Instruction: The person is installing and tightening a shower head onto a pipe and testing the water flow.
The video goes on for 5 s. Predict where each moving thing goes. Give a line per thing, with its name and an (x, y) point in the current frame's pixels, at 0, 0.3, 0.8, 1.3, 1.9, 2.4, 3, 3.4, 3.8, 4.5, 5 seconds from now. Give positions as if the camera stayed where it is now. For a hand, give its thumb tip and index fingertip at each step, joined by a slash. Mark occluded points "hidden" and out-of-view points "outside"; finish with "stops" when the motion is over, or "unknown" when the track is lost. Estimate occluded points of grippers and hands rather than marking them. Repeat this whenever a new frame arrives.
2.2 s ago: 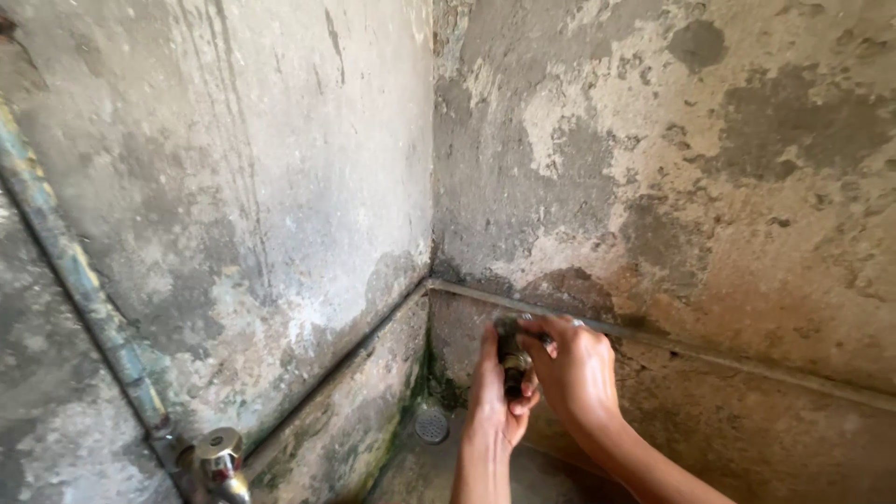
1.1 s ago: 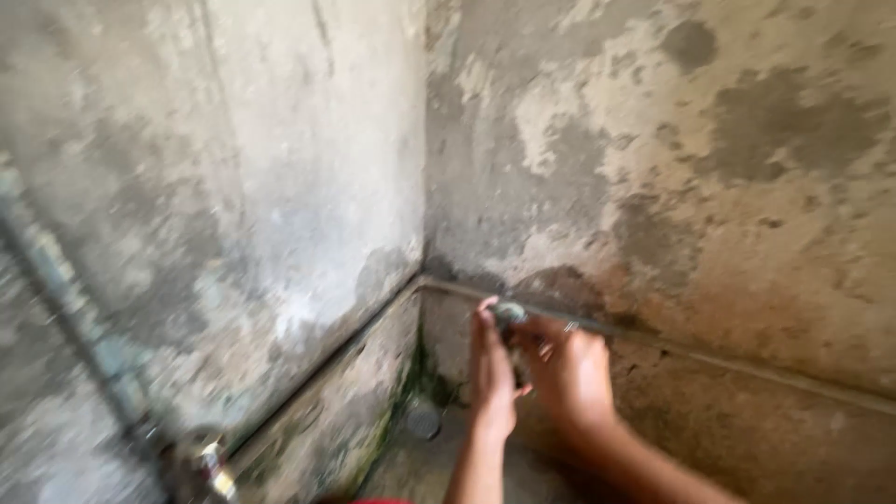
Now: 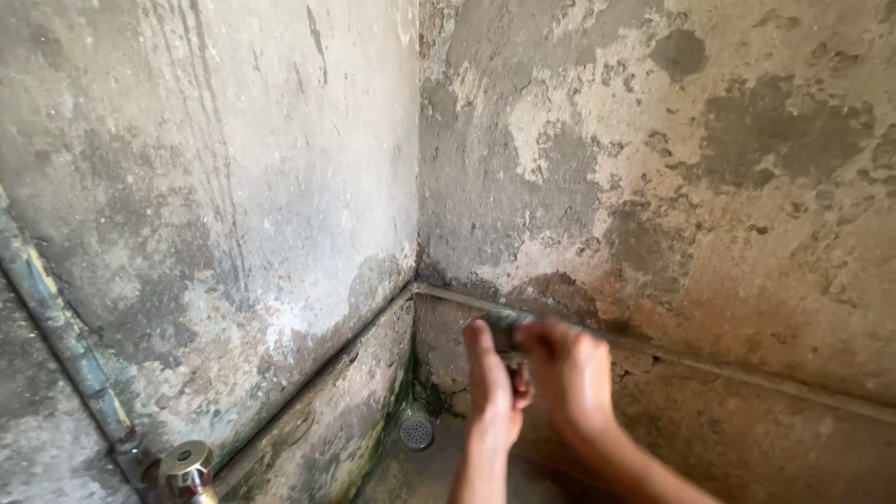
tarnished metal shower head: (507, 340) (509, 338) (493, 344) (502, 341) (512, 362) (510, 358) (496, 365) (509, 365) (495, 361) (532, 373) (550, 381)
steel wool scrubber: (515, 317) (513, 302) (513, 344) (533, 340) (528, 350) (522, 357) (515, 364) (533, 374) (517, 370) (561, 370) hidden
left hand: (479, 323)/(501, 332) (483, 327)/(514, 330) (460, 333)/(505, 326) (476, 311)/(483, 306) (506, 328)/(499, 339) (502, 340)/(498, 349) (466, 350)/(483, 361) (483, 353)/(502, 363) (469, 346)/(491, 362) (514, 343)/(532, 367) (533, 339)/(538, 363)
right hand: (525, 338)/(522, 326) (527, 312)/(527, 302) (517, 361)/(521, 341) (530, 356)/(535, 336) (527, 381)/(538, 344) (531, 348)/(528, 336) (520, 372)/(529, 360) (540, 358)/(534, 349) (518, 373)/(522, 342) (544, 343)/(556, 354) (564, 343)/(562, 360)

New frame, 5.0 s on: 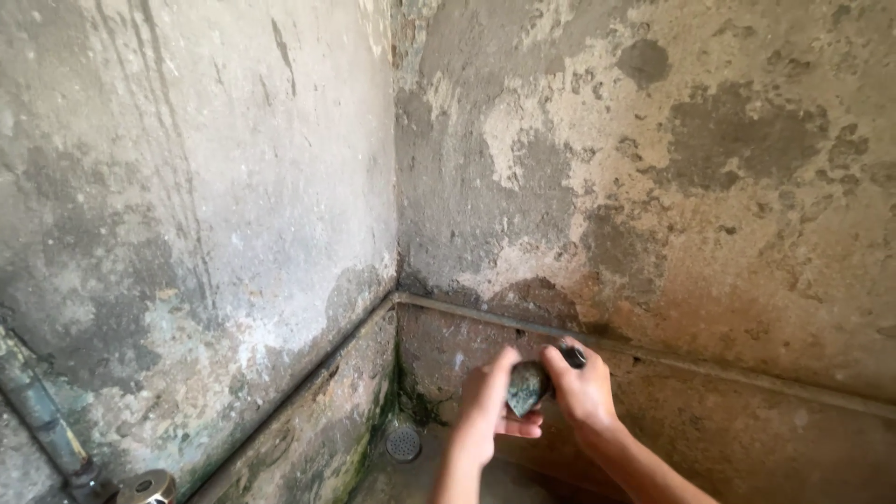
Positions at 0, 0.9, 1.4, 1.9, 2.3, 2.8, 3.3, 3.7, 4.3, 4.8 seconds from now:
tarnished metal shower head: (532, 384) (533, 411) (523, 418) (520, 412) (517, 397) (501, 389) (520, 413) (464, 406) (486, 418) (475, 402)
steel wool scrubber: hidden hidden hidden hidden hidden (549, 371) (527, 388) (510, 401) (515, 465) outside
left hand: (513, 342)/(520, 366) (516, 374)/(539, 410) (512, 385)/(530, 414) (499, 380)/(515, 403) (508, 380)/(502, 390) (485, 374)/(490, 391) (507, 391)/(502, 405) (443, 386)/(451, 405) (497, 421)/(483, 414) (485, 405)/(458, 384)
right hand: (545, 344)/(544, 361) (540, 365)/(541, 386) (536, 376)/(539, 394) (538, 374)/(538, 395) (533, 362)/(530, 393) (553, 373)/(547, 349) (528, 370)/(551, 408) (524, 368)/(510, 382) (547, 416)/(567, 378) (495, 423)/(497, 396)

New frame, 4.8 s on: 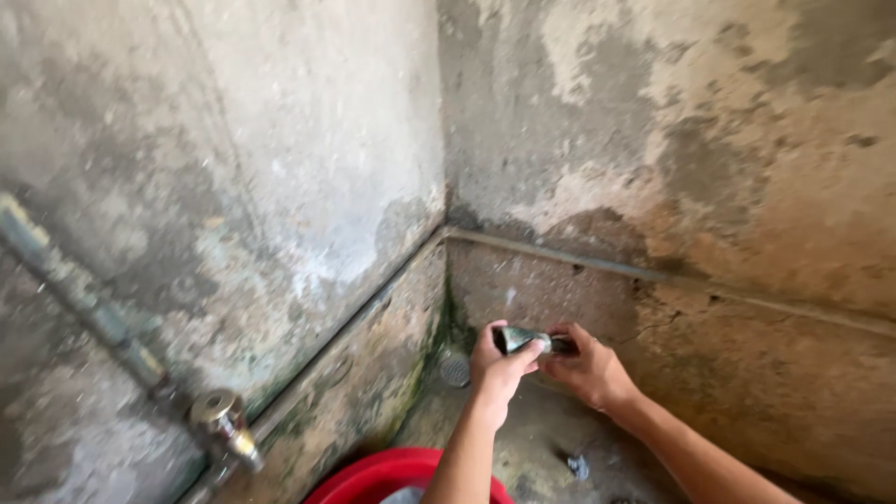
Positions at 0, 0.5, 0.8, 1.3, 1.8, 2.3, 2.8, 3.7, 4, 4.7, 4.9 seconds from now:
tarnished metal shower head: (526, 342) (487, 462) outside outside outside outside (435, 486) outside outside outside outside
left hand: (537, 345)/(509, 323) (503, 471)/(488, 458) outside outside outside outside outside outside outside outside outside
right hand: (548, 363)/(550, 336) (481, 492)/(488, 450) outside outside outside outside (446, 468)/(420, 495) outside outside outside/(434, 485) outside

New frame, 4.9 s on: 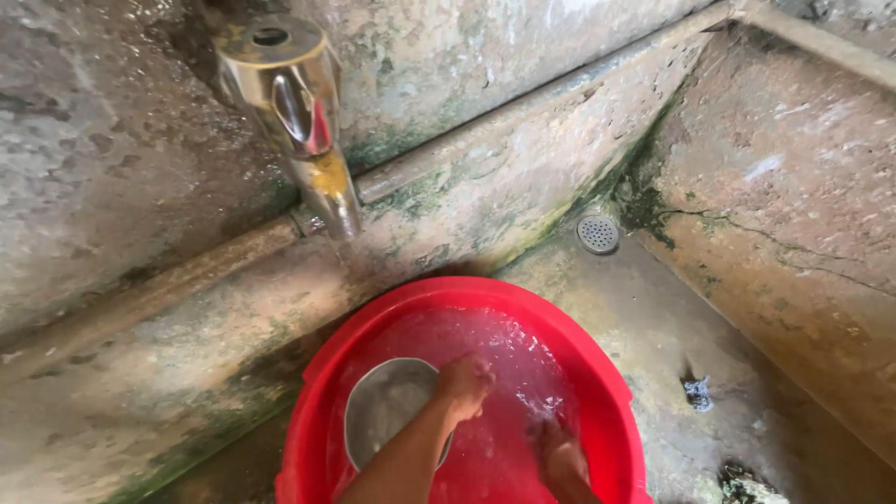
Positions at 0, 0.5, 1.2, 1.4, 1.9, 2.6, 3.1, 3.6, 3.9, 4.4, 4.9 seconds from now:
tarnished metal shower head: (546, 431) (537, 291) (587, 208) (575, 234) (576, 255) (601, 223) outside hidden hidden hidden hidden
left hand: (479, 369)/(484, 376) (480, 350)/(483, 353) (561, 281)/(562, 290) (558, 271)/(562, 285) (540, 269)/(547, 280) (562, 202)/(587, 242) outside/(763, 9) unknown
right hand: (538, 448)/(543, 418) (512, 317)/(538, 270) (555, 254)/(585, 174) (548, 279)/(572, 198) (568, 271)/(553, 223) (627, 235)/(621, 196) outside unknown

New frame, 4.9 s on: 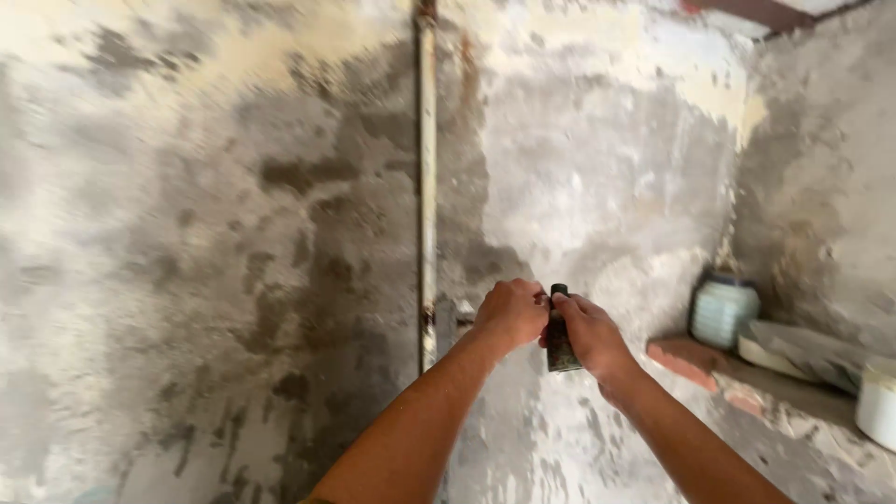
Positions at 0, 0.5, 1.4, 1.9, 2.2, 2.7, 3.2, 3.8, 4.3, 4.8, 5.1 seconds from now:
tarnished metal shower head: (561, 336) (512, 238) (460, 98) (490, 53) (488, 29) (485, 41) (494, 51) outside outside outside (518, 39)
left hand: (543, 300)/(537, 310) (476, 184)/(493, 184) outside/(440, 2) outside outside outside outside outside outside outside outside
right hand: (560, 298)/(543, 317) (507, 196)/(487, 210) (443, 8)/(432, 46) outside outside outside outside outside outside outside outside/(497, 9)

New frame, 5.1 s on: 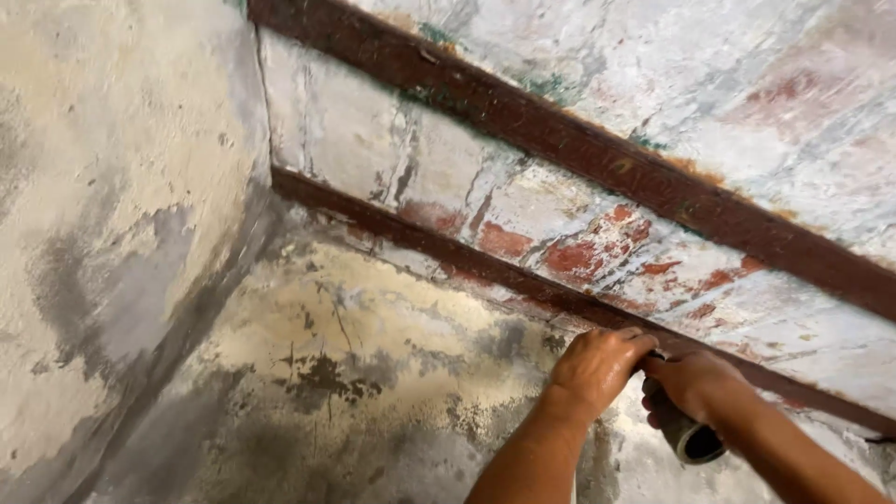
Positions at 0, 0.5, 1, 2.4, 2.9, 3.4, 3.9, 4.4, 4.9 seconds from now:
tarnished metal shower head: (682, 419) (689, 424) (666, 384) (704, 380) (687, 385) (659, 372) (678, 369) (694, 362) (727, 398)
left hand: (613, 356)/(652, 343) (634, 365)/(663, 350) (638, 371)/(657, 352) (637, 367)/(655, 334) (621, 352)/(644, 344) (632, 354)/(642, 344) (624, 340)/(639, 338) (618, 336)/(637, 338) (656, 357)/(657, 347)
right hand: (645, 363)/(653, 387) (645, 371)/(653, 392) (656, 399)/(673, 379) (671, 374)/(682, 359) (658, 379)/(675, 360) (652, 373)/(659, 358) (650, 370)/(660, 352) (654, 366)/(670, 351) (683, 351)/(681, 358)

